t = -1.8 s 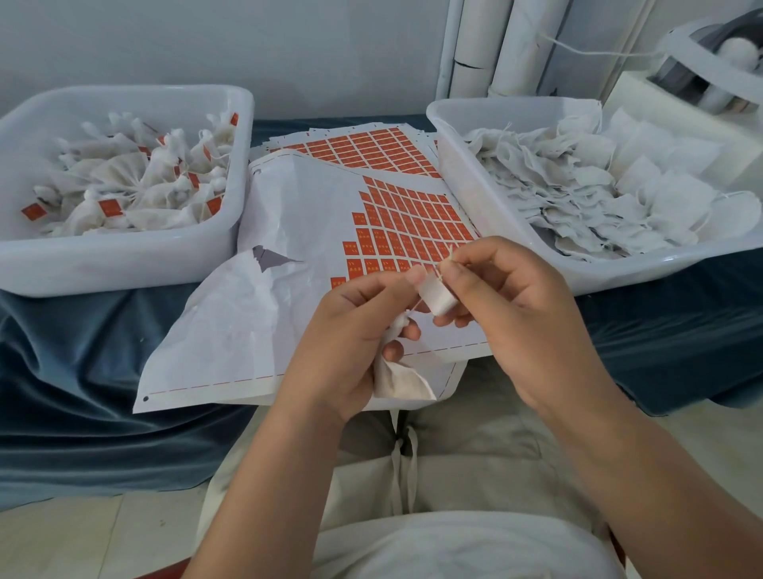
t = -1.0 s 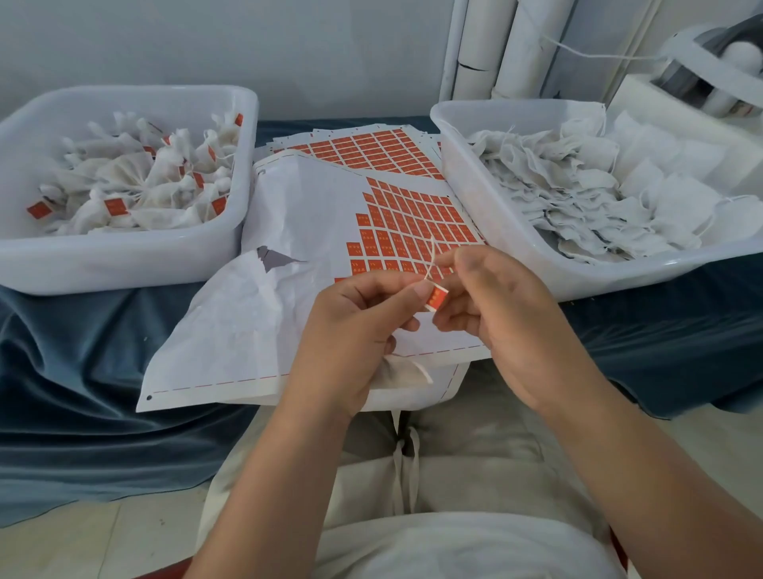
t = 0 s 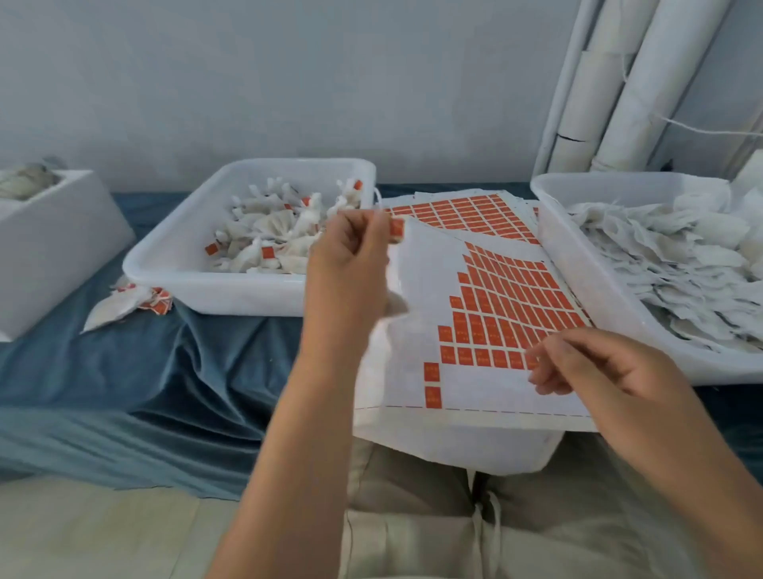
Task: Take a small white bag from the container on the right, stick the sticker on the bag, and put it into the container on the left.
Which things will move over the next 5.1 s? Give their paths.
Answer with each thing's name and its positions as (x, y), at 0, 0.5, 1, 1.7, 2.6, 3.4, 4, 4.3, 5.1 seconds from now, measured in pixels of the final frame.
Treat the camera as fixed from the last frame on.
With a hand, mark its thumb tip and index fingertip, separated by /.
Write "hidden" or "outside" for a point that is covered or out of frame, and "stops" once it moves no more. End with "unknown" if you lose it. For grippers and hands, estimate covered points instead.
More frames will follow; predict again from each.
small white drawstring bag: (392, 303) (310, 265) stops
orange sticker: (396, 228) (327, 242) stops
small white drawstring bag: hidden hidden hidden (721, 248) (533, 356) (545, 363) (541, 401) (565, 411) (544, 469)
left hand: (379, 219)/(393, 226) (320, 225)/(323, 247) (465, 228)/(477, 240) (553, 333)/(554, 346) (518, 331)/(530, 338) (533, 338)/(527, 326) (513, 326)/(520, 336) (469, 298)/(482, 303) (497, 311)/(507, 309)
right hand: (559, 343)/(529, 349) (571, 335)/(546, 355) (693, 301)/(693, 297) (743, 201)/(733, 211) (570, 338)/(569, 302) (547, 335)/(505, 331) (537, 343)/(489, 353) (545, 342)/(531, 407) (498, 412)/(472, 449)

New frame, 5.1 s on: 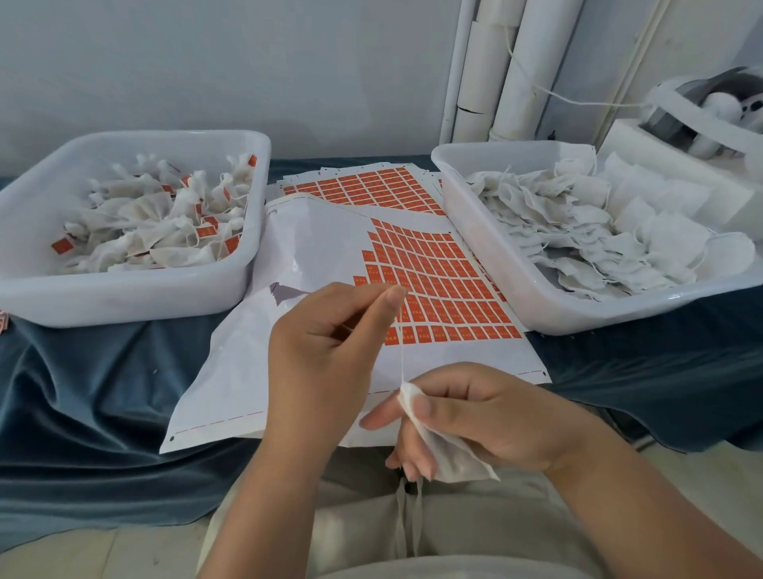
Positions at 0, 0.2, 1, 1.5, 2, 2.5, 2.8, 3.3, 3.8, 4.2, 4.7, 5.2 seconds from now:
small white drawstring bag: (446, 442) (453, 400) (473, 391) (487, 385) (498, 385) (487, 387) (490, 394) (485, 403) (483, 386) (473, 382) (446, 374) (441, 381)
left hand: (388, 288)/(399, 284) (396, 296)/(407, 297) unknown
right hand: (400, 392)/(382, 432) (417, 357)/(386, 382) unknown

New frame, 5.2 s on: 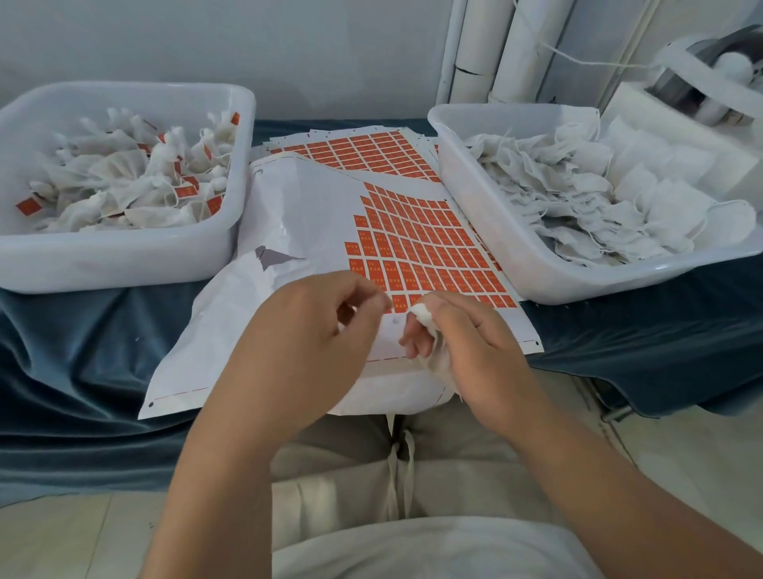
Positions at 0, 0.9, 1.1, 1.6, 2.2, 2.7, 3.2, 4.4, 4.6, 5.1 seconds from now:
small white drawstring bag: (436, 346) (437, 335) (443, 335) (466, 317) (438, 364) (445, 348) (449, 363) (468, 351) (470, 354) (482, 374)
left hand: (382, 295)/(386, 314) (407, 274)/(418, 287) (402, 270)/(414, 287) (351, 240)/(368, 258) (328, 235)/(352, 252) (394, 268)/(396, 283) (423, 302)/(415, 316) (420, 307)/(408, 319) (423, 312)/(413, 327) (426, 331)/(432, 357)
right hand: (426, 297)/(403, 340) (419, 285)/(409, 296) (433, 273)/(406, 280) (473, 244)/(444, 230) (413, 316)/(387, 340) (418, 316)/(397, 350) (425, 319)/(435, 377) (435, 297)/(413, 341) (439, 300)/(418, 341) (422, 321)/(421, 352)

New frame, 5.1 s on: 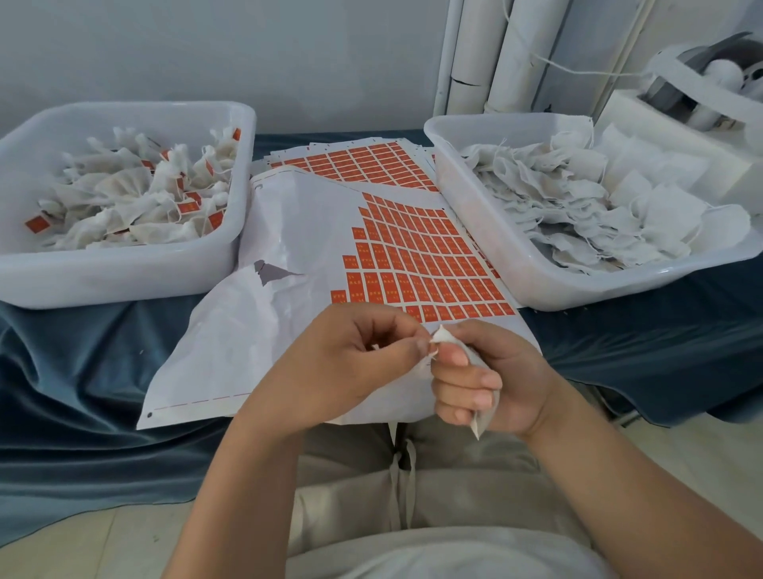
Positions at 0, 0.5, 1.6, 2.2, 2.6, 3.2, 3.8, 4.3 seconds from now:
small white drawstring bag: (479, 382) (477, 370) (438, 345) (430, 346) (451, 350) (434, 350) (430, 335) (445, 339)
left hand: (423, 341)/(429, 366) (432, 331)/(429, 337) (406, 321)/(399, 346) (412, 304)/(418, 294) (419, 305)/(433, 294) (416, 312)/(430, 302) (418, 305)/(433, 304) (404, 298)/(405, 317)
right hand: (419, 330)/(418, 361) (422, 321)/(415, 343) (427, 290)/(404, 334) (423, 292)/(387, 306) (426, 296)/(400, 310) (420, 295)/(397, 280) (430, 284)/(404, 311) (442, 273)/(432, 291)

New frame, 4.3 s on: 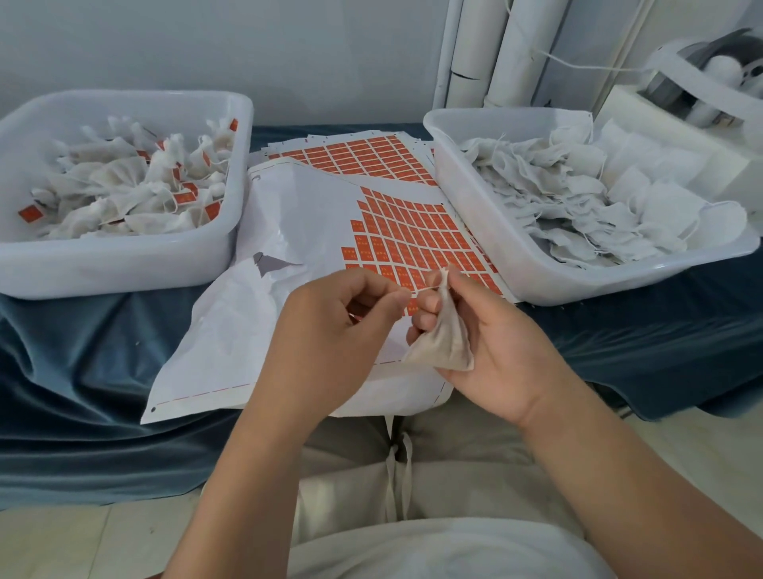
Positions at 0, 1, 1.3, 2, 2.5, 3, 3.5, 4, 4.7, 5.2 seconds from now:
small white drawstring bag: (442, 332) (455, 331) (478, 339) (414, 385) (410, 384) (403, 395) (401, 393) (399, 392) (397, 423) (423, 341)
orange sticker: hidden hidden hidden (354, 313) (352, 302) (345, 302) (348, 302) (343, 313) (297, 238) (326, 227)
sheet of orange stickers: (329, 267) (329, 267) (329, 267) (345, 256) (349, 253) (344, 253) (342, 254) (340, 258) (338, 274) (340, 286)
left hand: (402, 290)/(403, 309) (384, 270)/(399, 285) (393, 276)/(394, 300) (356, 340)/(360, 312) (359, 324)/(361, 331) (350, 328)/(357, 328) (343, 320)/(348, 324) (351, 333)/(349, 343) (254, 234)/(281, 244) (291, 228)/(313, 244)
right hand: (440, 266)/(430, 283) (444, 273)/(431, 283) (478, 247)/(499, 284) (378, 328)/(372, 323) (377, 327)/(376, 331) (376, 331)/(369, 354) (369, 325)/(375, 336) (372, 333)/(387, 389) (364, 353)/(360, 379) (461, 270)/(393, 248)

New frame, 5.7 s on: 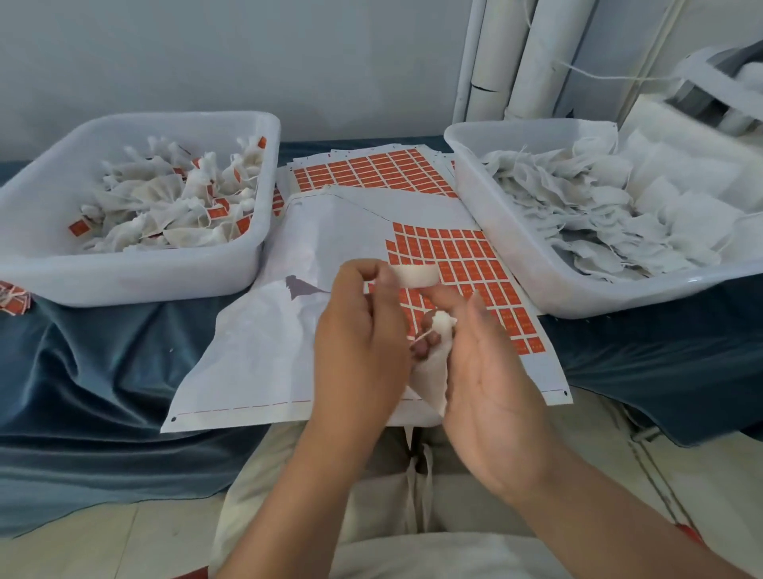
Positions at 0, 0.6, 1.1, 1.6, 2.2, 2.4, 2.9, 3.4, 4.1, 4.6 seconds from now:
small white drawstring bag: (433, 368) (421, 443) (425, 375) hidden hidden hidden (399, 366) (400, 395) (391, 398) (389, 387)
orange sticker: (414, 276) (393, 269) (424, 285) (437, 301) (438, 310) (443, 309) (444, 307) (442, 309) (449, 327) (432, 321)
left hand: (381, 271)/(397, 284) (361, 263)/(376, 279) (395, 283)/(412, 300) (427, 291)/(436, 314) (420, 283)/(439, 272) (427, 285)/(445, 282) (393, 272)/(410, 256) (431, 309)/(453, 319) (438, 321)/(447, 324) (425, 310)/(431, 307)
right hand: (445, 275)/(396, 277) (378, 377)/(387, 402) (433, 320)/(432, 322) (447, 299)/(442, 302) (449, 299)/(445, 305) (453, 294)/(451, 299) (460, 288)/(453, 296) (459, 290)/(451, 295) (452, 298)/(444, 304) (433, 299)/(426, 301)

